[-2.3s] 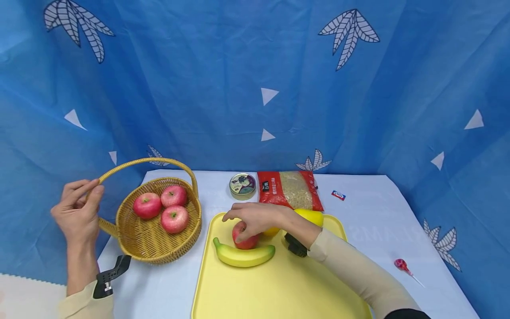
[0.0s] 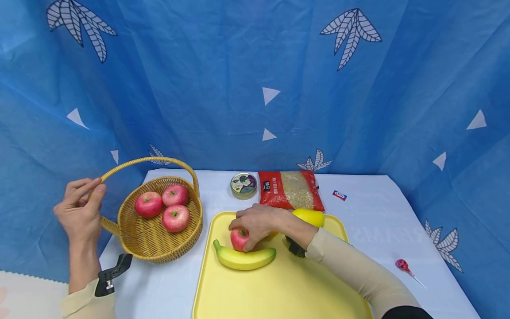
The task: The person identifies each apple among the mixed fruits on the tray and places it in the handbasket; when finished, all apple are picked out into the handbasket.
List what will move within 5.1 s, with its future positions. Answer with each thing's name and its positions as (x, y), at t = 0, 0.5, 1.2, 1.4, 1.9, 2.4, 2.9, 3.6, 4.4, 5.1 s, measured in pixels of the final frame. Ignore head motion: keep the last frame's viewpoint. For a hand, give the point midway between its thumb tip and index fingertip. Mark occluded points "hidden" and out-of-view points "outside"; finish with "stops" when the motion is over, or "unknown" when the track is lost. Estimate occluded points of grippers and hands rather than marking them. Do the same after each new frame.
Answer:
red apple: (241, 238) (239, 236) (236, 234) (235, 234) (234, 234) (232, 233) (229, 233) (224, 234) (213, 236) (197, 236)
right hand: (236, 243) (233, 240) (229, 239) (228, 238) (226, 237) (223, 237) (220, 236) (216, 239) (203, 242) (187, 242)

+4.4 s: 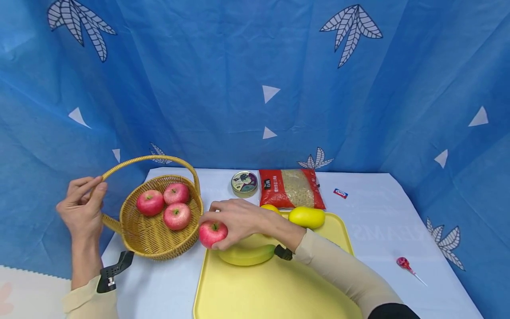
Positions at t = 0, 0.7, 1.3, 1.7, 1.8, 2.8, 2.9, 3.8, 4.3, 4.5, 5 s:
red apple: (213, 234) (197, 234) (184, 234) (178, 234) (176, 233) (163, 236) (162, 236) (166, 226) stops
right hand: (204, 240) (187, 240) (174, 240) (167, 239) (165, 238) (151, 241) (150, 242) (156, 229) stops

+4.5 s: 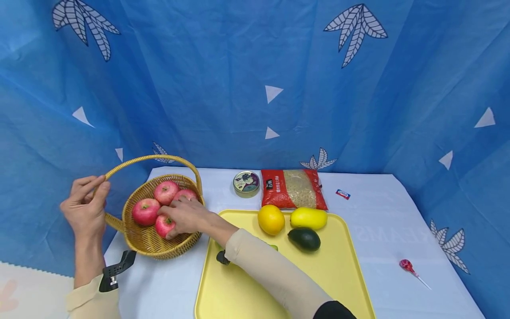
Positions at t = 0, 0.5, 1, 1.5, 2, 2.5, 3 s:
right hand: (157, 229) (158, 227) (159, 227) (159, 227) (162, 225) (181, 225) (204, 224)

